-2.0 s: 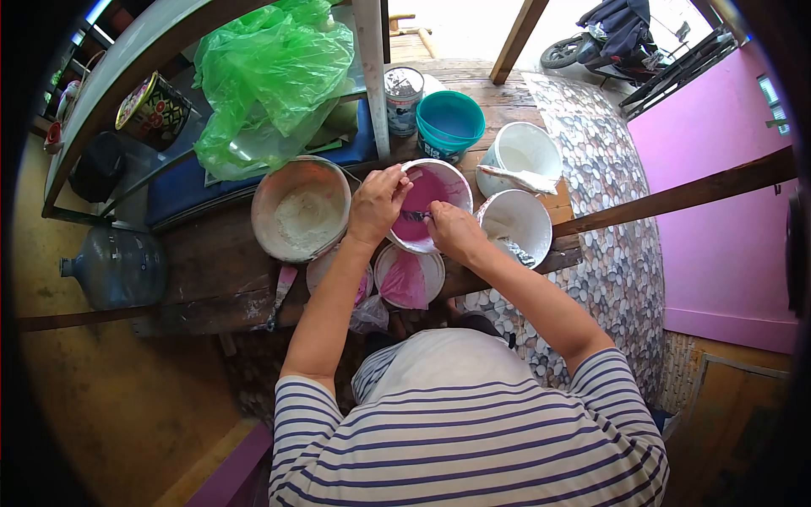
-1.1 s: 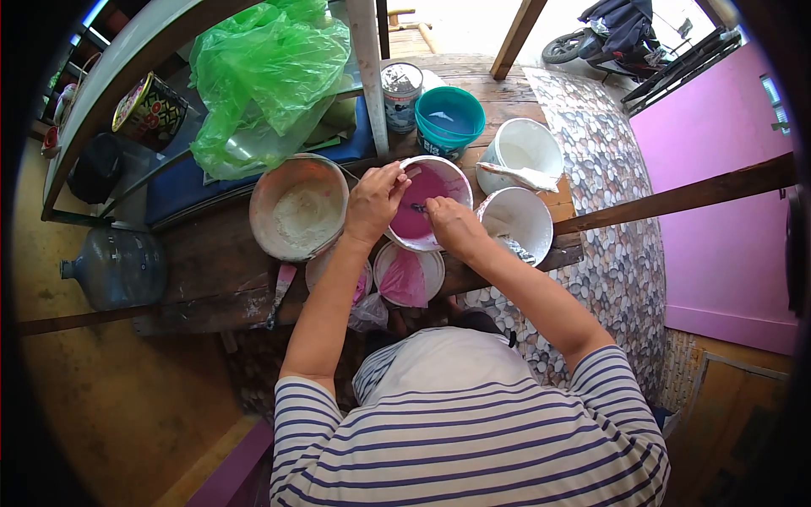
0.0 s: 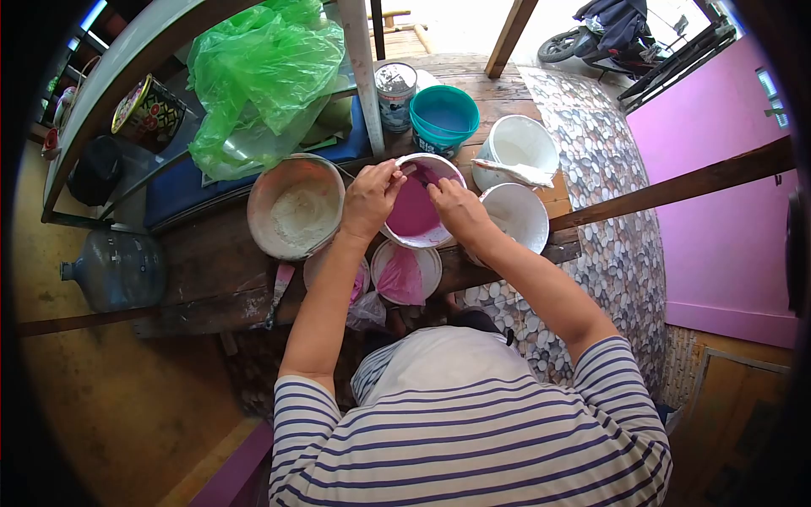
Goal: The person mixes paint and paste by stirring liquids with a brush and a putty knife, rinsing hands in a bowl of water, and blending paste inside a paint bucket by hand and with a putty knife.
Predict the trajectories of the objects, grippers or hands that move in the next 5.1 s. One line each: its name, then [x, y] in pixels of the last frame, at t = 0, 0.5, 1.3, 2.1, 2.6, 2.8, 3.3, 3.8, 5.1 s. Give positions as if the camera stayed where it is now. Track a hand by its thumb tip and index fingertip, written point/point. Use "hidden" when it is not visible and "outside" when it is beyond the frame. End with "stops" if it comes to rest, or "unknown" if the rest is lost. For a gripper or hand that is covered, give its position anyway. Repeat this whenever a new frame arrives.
black-handled metal putty knife: [430, 185] [413, 195] [438, 202] [426, 226] [433, 223] [430, 204] [423, 210] [426, 227] hidden
left hand: [406, 180]/[398, 163] [404, 181]/[397, 168] [405, 187]/[398, 180] stops
right hand: [437, 203]/[433, 194] [427, 216]/[422, 206] [435, 207]/[444, 204] [432, 224]/[431, 219] [437, 225]/[435, 221] [438, 215]/[437, 211] [436, 216]/[434, 211] [433, 227]/[432, 222] [432, 209]/[438, 205]

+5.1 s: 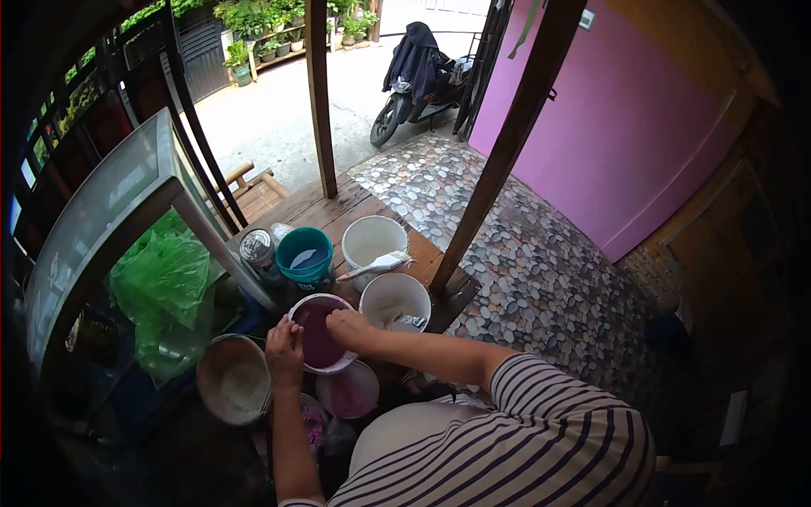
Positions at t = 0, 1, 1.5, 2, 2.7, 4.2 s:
small white paintbrush: [298, 321] [292, 320] [288, 319] [288, 312] stops
white bucket of pink paint: [322, 333] [314, 330] [312, 328] stops
left hand: [300, 330]/[293, 323] [293, 326]/[283, 319] [290, 324]/[279, 316] [287, 318]/[277, 310] stops

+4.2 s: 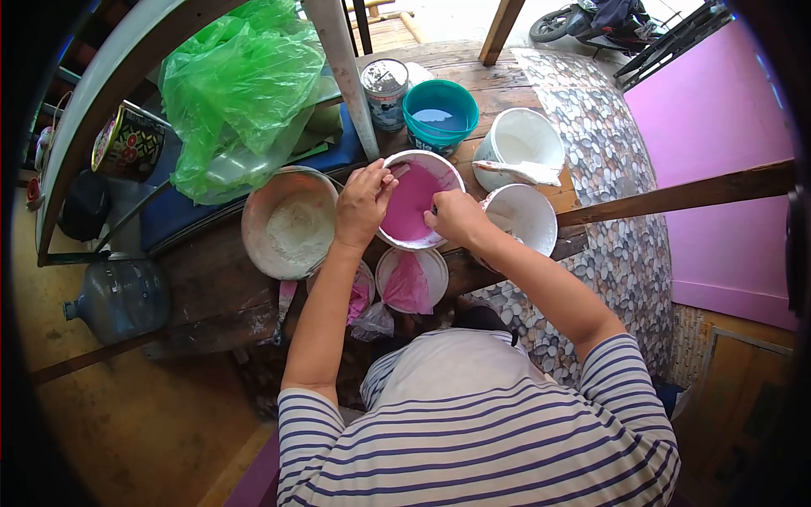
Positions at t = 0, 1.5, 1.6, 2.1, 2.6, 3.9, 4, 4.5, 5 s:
black-handled metal putty knife: [433, 210] [416, 191] [411, 213] [425, 209] [417, 193] [413, 194] [410, 189] [416, 185] [428, 201]
white bucket of pink paint: [418, 199] [414, 198] [416, 197] [415, 196] [411, 195] [401, 193] stops
right hand: [429, 214]/[439, 211] [426, 197]/[426, 196] [421, 211]/[421, 208] [426, 208]/[429, 204] [421, 201]/[420, 199] [419, 198]/[418, 191] [417, 197]/[413, 188] [427, 197]/[421, 184] [434, 204]/[442, 197]

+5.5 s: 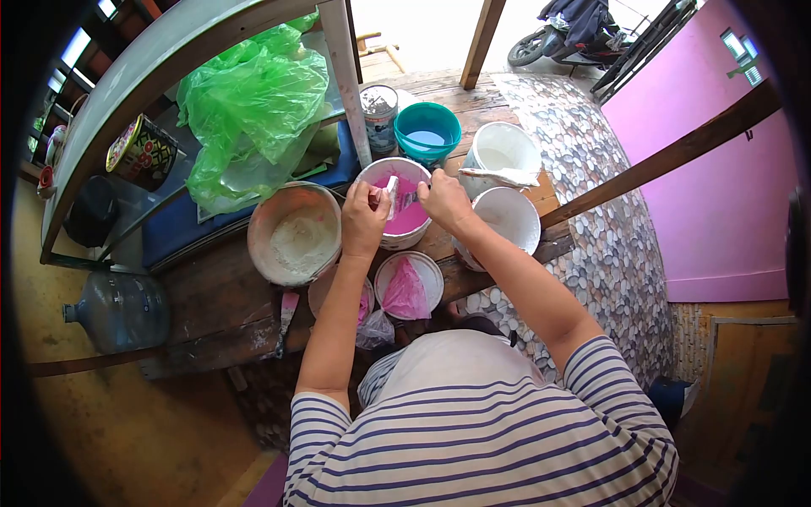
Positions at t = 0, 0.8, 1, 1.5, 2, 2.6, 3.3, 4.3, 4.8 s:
black-handled metal putty knife: [416, 196] [418, 198] [417, 198] [427, 192] [409, 185] [415, 175] [436, 176] [439, 211] [434, 290]
small white paintbrush: [389, 193] [406, 188] [400, 190] [386, 180] [385, 171] [388, 167] [377, 181] [373, 202] [374, 210]
left hand: [387, 191]/[375, 195] [407, 197]/[396, 194] [402, 200]/[392, 197] [382, 184]/[370, 185] [380, 179]/[371, 175] [387, 174]/[377, 174] [374, 188]/[364, 194] [366, 200]/[354, 207] [367, 209]/[355, 215]
right hand: [420, 184]/[436, 182] [422, 190]/[436, 190] [423, 189]/[436, 190] [434, 190]/[438, 184] [422, 195]/[413, 182] [427, 185]/[422, 171] [451, 169]/[455, 173] [470, 216]/[471, 211] [458, 292]/[454, 290]

